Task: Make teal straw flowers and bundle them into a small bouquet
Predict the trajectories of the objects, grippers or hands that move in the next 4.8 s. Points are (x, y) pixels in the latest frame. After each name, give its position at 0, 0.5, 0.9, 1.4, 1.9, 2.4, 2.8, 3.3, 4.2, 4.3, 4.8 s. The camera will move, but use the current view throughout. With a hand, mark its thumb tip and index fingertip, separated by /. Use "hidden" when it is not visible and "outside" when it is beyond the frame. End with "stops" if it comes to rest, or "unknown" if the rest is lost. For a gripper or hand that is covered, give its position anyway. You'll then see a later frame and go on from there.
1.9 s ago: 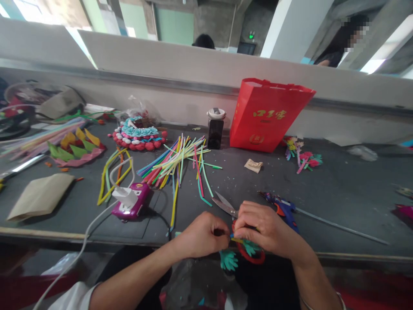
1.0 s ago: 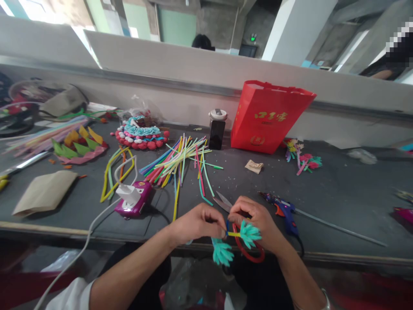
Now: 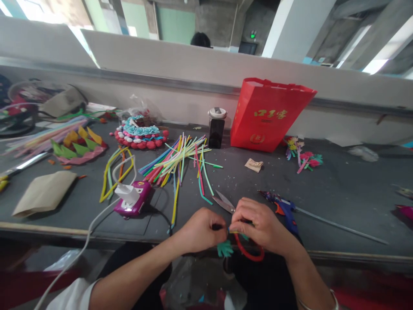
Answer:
bunch of teal straw flowers with blue wrap: (230, 236) (220, 210) (223, 224) (227, 222) (228, 244) (229, 241) (220, 215) (227, 250) (218, 216) (219, 226) (222, 238)
left hand: (226, 234)/(221, 244) (221, 203)/(221, 206) (225, 222)/(225, 225) (229, 225)/(229, 227) (234, 247)/(232, 251) (226, 240)/(222, 250) (222, 209)/(222, 216) (232, 253)/(233, 256) (219, 211)/(220, 216) (222, 223)/(222, 226) (229, 234)/(228, 242)
right hand: (230, 225)/(237, 229) (233, 211)/(233, 217) (229, 213)/(234, 221) (230, 211)/(236, 219) (231, 225)/(237, 232) (231, 225)/(238, 230) (233, 222)/(235, 229) (228, 224)/(235, 226) (232, 214)/(234, 220) (231, 216)/(234, 221) (229, 218)/(232, 222)

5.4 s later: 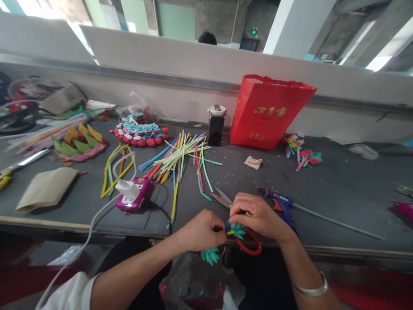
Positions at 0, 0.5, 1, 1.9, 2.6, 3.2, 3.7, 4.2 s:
bunch of teal straw flowers with blue wrap: (225, 236) (215, 210) (219, 229) (215, 209) (221, 238) (216, 211) (222, 246) (218, 219)
left hand: (220, 237)/(219, 245) (217, 203)/(220, 209) (224, 224)/(225, 234) (216, 203)/(221, 208) (220, 237)/(221, 244) (216, 203)/(219, 210) (225, 244)/(226, 250) (219, 211)/(221, 215)
right hand: (228, 219)/(234, 223) (229, 210)/(229, 214) (231, 216)/(231, 219) (230, 216)/(231, 220) (229, 220)/(233, 224) (231, 213)/(230, 218) (227, 218)/(230, 222) (232, 217)/(231, 222)

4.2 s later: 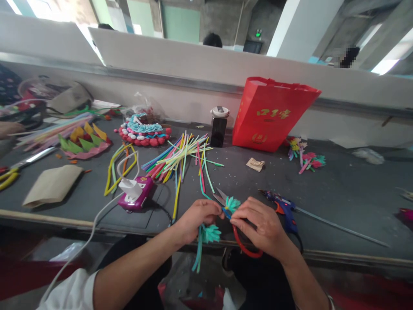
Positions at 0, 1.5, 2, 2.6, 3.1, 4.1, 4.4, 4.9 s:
bunch of teal straw flowers with blue wrap: (219, 220) (218, 218) (217, 213) (223, 235) (222, 233) (230, 239) (218, 221) (214, 219)
left hand: (221, 212)/(223, 216) (219, 210)/(224, 216) (221, 204)/(221, 207) (227, 228)/(227, 233) (228, 226)/(227, 230) (227, 235)/(226, 244) (222, 215)/(220, 220) (215, 210)/(214, 214)
right hand: (234, 219)/(233, 223) (235, 213)/(236, 217) (233, 217)/(235, 221) (230, 213)/(230, 218) (235, 218)/(233, 220) (226, 209)/(229, 215) (226, 218)/(227, 223) (231, 208)/(232, 215)

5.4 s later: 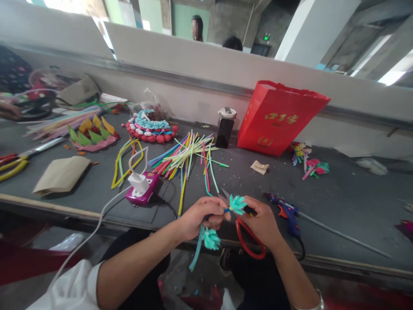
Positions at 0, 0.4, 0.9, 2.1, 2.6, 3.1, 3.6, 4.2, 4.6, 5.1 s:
bunch of teal straw flowers with blue wrap: (221, 220) (223, 217) (224, 237) (226, 241) (226, 236) (227, 235) (226, 231) (219, 218) (224, 239) (224, 234)
left hand: (223, 213)/(227, 217) (226, 208)/(230, 214) (230, 233)/(230, 238) (231, 241)/(231, 245) (234, 231)/(234, 239) (233, 232)/(231, 236) (228, 225)/(227, 234) (223, 201)/(222, 206) (233, 231)/(231, 237) (237, 230)/(236, 238)
right hand: (237, 209)/(239, 215) (234, 211)/(231, 213) (231, 217)/(230, 219) (232, 217)/(232, 219) (239, 211)/(239, 216) (239, 211)/(240, 216) (240, 213)/(241, 219) (235, 211)/(237, 218) (234, 210)/(233, 214) (234, 210)/(234, 214)

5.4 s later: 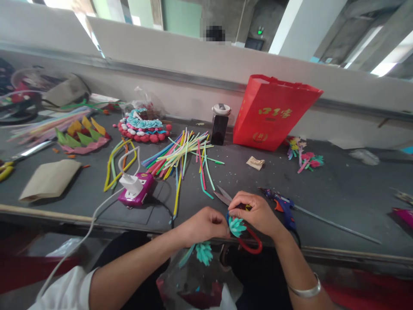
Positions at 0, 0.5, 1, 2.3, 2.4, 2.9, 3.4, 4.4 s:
bunch of teal straw flowers with blue wrap: (221, 236) (216, 223) (213, 209) (204, 200) (204, 200) (206, 197) (219, 198) (239, 216)
left hand: (227, 233)/(228, 240) (222, 216)/(214, 222) (215, 194)/(213, 200) (210, 189)/(206, 196) (210, 188)/(206, 194) (208, 178)/(208, 180) (211, 181)/(217, 180) (219, 204)/(230, 198)
right hand: (230, 210)/(230, 213) (228, 211)/(229, 218) (226, 207)/(225, 214) (218, 203)/(215, 202) (220, 199)/(216, 199) (219, 197)/(214, 191) (218, 193)/(220, 199) (231, 206)/(238, 216)

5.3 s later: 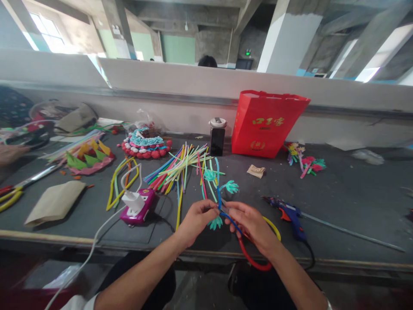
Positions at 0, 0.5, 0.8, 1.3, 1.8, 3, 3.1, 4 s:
bunch of teal straw flowers with blue wrap: (221, 205) (222, 205) (225, 204) (231, 201) (232, 206) (231, 211) (230, 214) (229, 222)
left hand: (222, 211)/(220, 213) (227, 217)/(226, 222) (218, 217)/(223, 217) (217, 218)/(223, 221) (215, 215)/(218, 213) (216, 224)/(227, 220) (216, 225)/(227, 221) (219, 225)/(229, 222)
right hand: (229, 210)/(224, 206) (227, 216)/(225, 220) (226, 220)/(224, 222) (227, 217)/(223, 217) (228, 218)/(222, 214) (228, 217)/(224, 216) (228, 215)/(226, 215) (228, 214)/(227, 214)

